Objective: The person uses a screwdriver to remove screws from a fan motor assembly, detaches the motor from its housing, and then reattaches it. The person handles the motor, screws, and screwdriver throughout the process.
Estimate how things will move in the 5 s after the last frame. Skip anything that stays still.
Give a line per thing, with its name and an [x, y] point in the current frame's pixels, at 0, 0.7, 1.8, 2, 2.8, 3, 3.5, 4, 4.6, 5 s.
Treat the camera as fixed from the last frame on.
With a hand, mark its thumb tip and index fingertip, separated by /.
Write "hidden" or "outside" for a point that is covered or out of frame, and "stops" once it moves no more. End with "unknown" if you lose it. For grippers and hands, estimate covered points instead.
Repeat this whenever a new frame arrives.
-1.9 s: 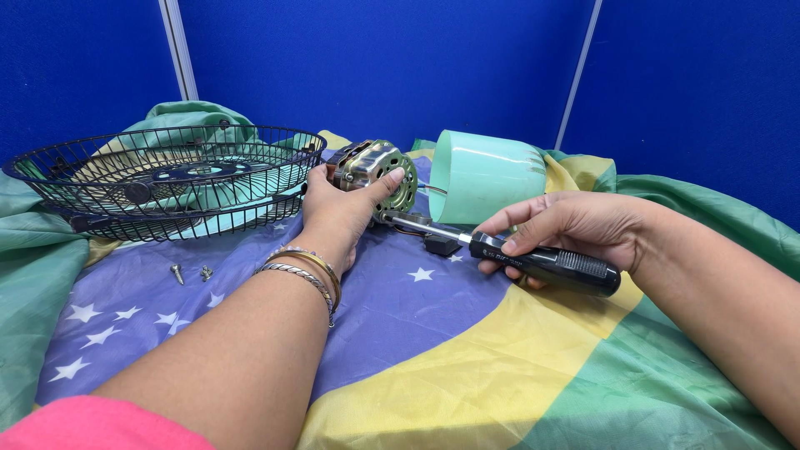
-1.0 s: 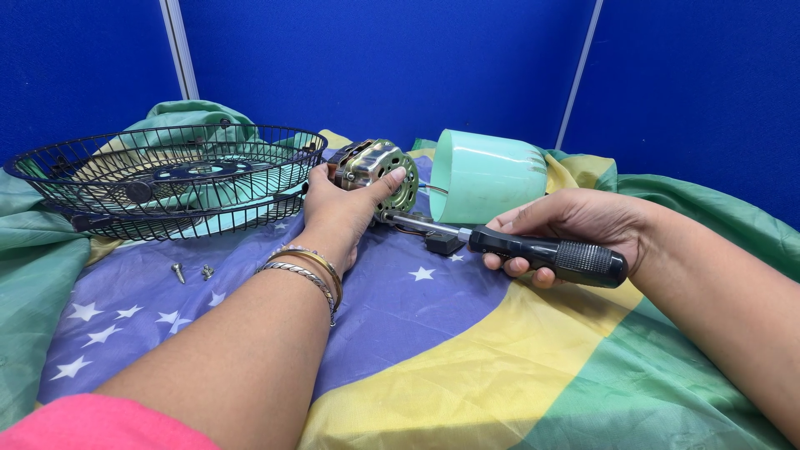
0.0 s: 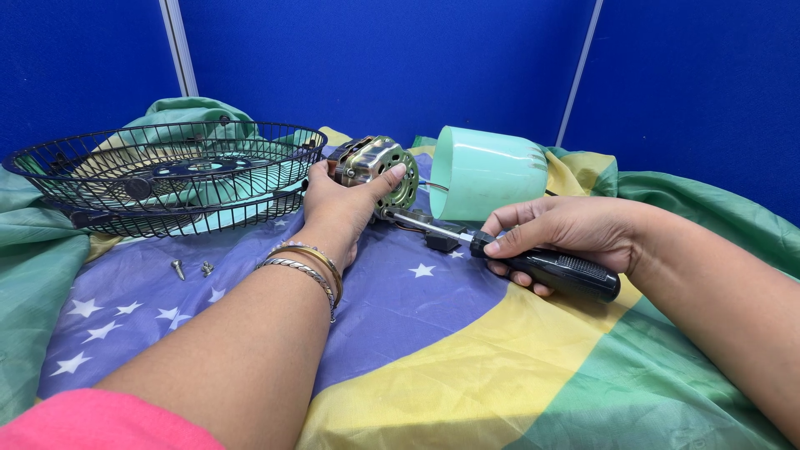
right hand: [488, 248]/[486, 253] [498, 249]/[485, 258] [495, 234]/[477, 254] [507, 240]/[476, 249] [505, 230]/[478, 250] [498, 242]/[476, 243] [492, 242]/[492, 260] [496, 251]/[483, 248] [504, 234]/[482, 248] [492, 266]/[483, 256]

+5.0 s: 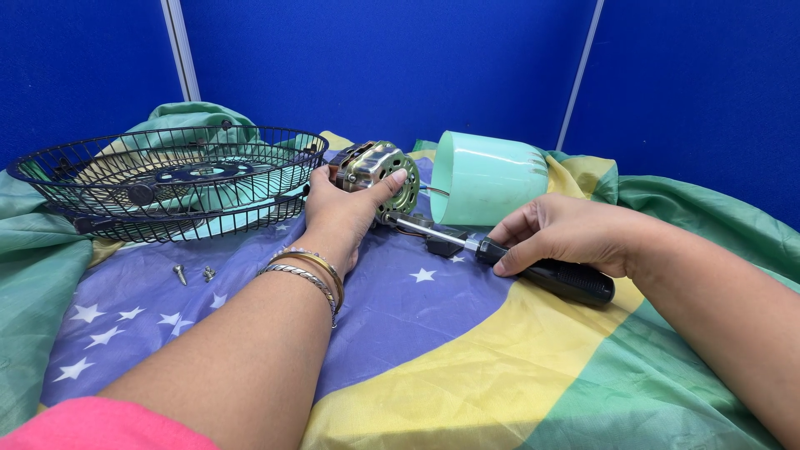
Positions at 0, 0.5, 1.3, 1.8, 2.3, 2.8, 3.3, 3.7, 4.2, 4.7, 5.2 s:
black-handled screwdriver: [532, 267] [507, 240] [535, 275] [545, 268] [537, 267] [537, 270] [538, 271] [539, 270] [538, 259] [508, 258] [516, 277]
right hand: [493, 270]/[485, 260] [491, 261]/[480, 229] [486, 264]/[486, 250] [506, 271]/[519, 285] [495, 263]/[516, 283] [494, 268]/[515, 284] [494, 268]/[514, 283] [495, 267]/[516, 282] [511, 242]/[501, 258] [507, 272]/[499, 246] [525, 314]/[509, 261]

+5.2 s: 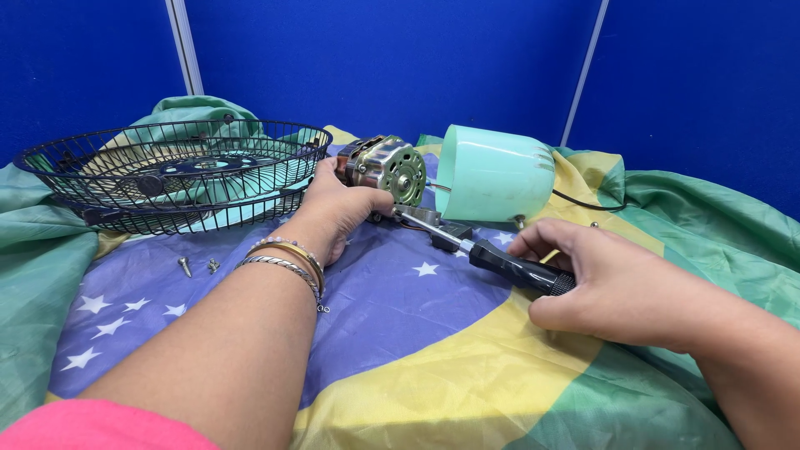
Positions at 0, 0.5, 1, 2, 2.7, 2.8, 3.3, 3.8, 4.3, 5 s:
black-handled screwdriver: [519, 271] [528, 261] [538, 250] [538, 250] [539, 258] [537, 258] [538, 261] [537, 262] [526, 273] [536, 272]
metal fan motor: [384, 171] [386, 171] [392, 168] [395, 165] [395, 166] [395, 167] [396, 166] [395, 167] [396, 167] [403, 176]
left hand: [389, 208]/[347, 162] [387, 208]/[349, 163] [389, 209]/[350, 164] [387, 212]/[348, 165] [389, 212]/[350, 165] [389, 211]/[350, 164] [390, 211]/[351, 165] [390, 212]/[350, 164] [391, 211]/[349, 164] [385, 226]/[339, 192]
right hand: [528, 308]/[512, 256] [544, 273]/[552, 250] [560, 287]/[563, 239] [567, 268]/[559, 242] [545, 292]/[547, 230] [542, 294]/[545, 241] [539, 297]/[538, 241] [535, 299]/[535, 244] [531, 306]/[527, 248] [540, 303]/[537, 258]

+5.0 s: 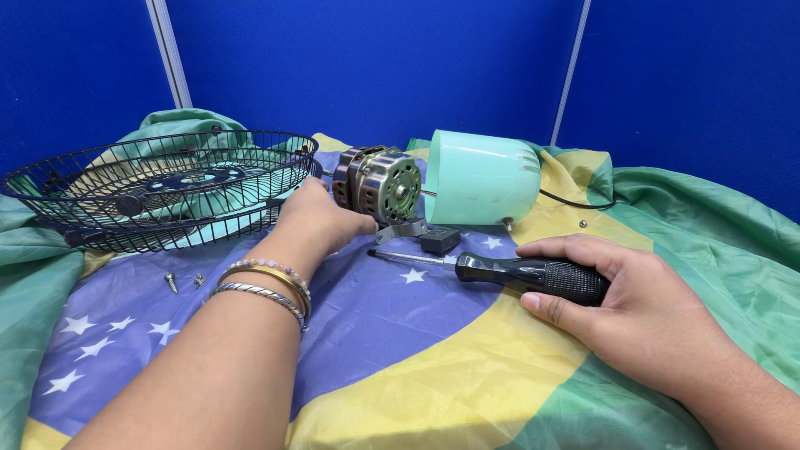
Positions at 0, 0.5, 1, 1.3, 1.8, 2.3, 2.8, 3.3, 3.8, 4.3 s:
metal fan motor: [378, 185] [373, 175] [373, 175] [373, 175] [373, 175] [377, 174] [380, 180] [399, 156] [443, 145] [442, 141]
small metal screw: hidden hidden hidden hidden [489, 225] [534, 236] hidden hidden hidden hidden
left hand: [372, 231]/[325, 198] [350, 237]/[350, 226] [421, 213]/[414, 197] [458, 228]/[456, 200] [473, 224]/[469, 195] [411, 192]/[334, 151] [405, 205]/[349, 177] [406, 197]/[376, 126] [462, 193]/[419, 106] [475, 204]/[426, 97]
right hand: [525, 303]/[522, 258] [523, 298]/[528, 260] [521, 303]/[526, 264] [506, 269]/[503, 231] [492, 237]/[493, 222] [536, 237]/[534, 230] [465, 217]/[427, 198] [471, 212]/[457, 173] [457, 205]/[473, 122] [461, 214]/[497, 110]

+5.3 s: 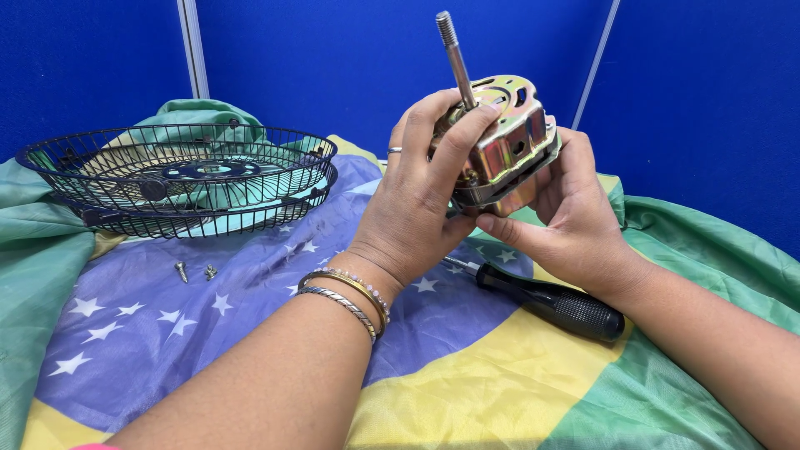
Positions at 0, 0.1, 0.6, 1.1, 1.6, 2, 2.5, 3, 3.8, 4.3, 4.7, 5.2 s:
metal fan motor: [500, 145] [498, 145] [430, 114] [381, 120] [387, 133] [394, 137] [394, 148] [396, 161] [387, 172] [403, 172] [412, 188] [416, 192]
bent metal bracket: [423, 233] [423, 233] [423, 233] [423, 233] [423, 233] [423, 228] [446, 226] [488, 166] [455, 152] [445, 141] [428, 156] [431, 159]
left hand: [476, 217]/[496, 111] [475, 218]/[489, 107] [462, 155]/[395, 98] [397, 119]/[352, 118] [403, 133]/[357, 130] [410, 137]/[364, 133] [400, 136]/[381, 146] [397, 151]/[397, 159] [384, 166]/[390, 162] [402, 161]/[403, 166] [413, 177]/[424, 176] [414, 165]/[429, 176]
right hand: [483, 227]/[519, 141] [484, 225]/[518, 140] [488, 210]/[510, 113] [474, 256]/[465, 230] [475, 255]/[467, 233] [465, 252]/[436, 217] [464, 239]/[450, 203] [505, 176]/[500, 143] [459, 149]/[455, 122] [464, 151]/[458, 127] [455, 165]/[447, 141] [454, 172]/[446, 144]

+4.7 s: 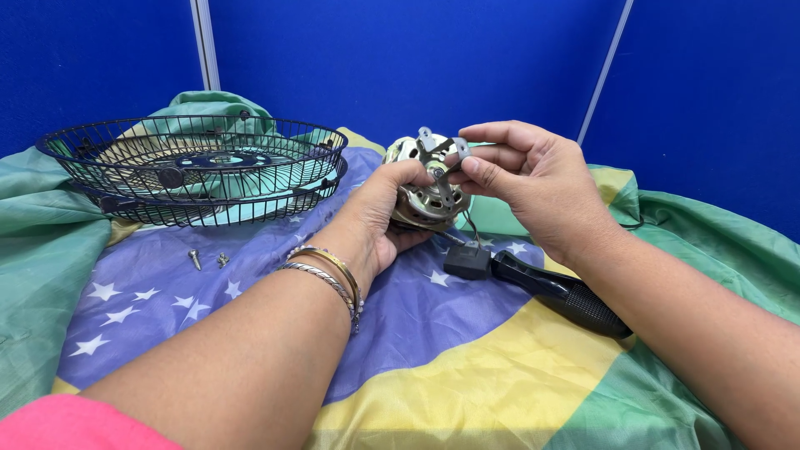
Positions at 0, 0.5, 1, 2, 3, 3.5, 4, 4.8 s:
bent metal bracket: [442, 150] [447, 156] [452, 161] [446, 167] stops
left hand: [427, 171]/[437, 170] [428, 159]/[442, 170] [427, 147]/[440, 171] [427, 155]/[439, 174] [425, 152]/[436, 173] stops
right hand: [470, 159]/[462, 135] [469, 166]/[461, 138] [472, 172]/[464, 143] [463, 178]/[456, 150] [458, 178]/[452, 152] stops

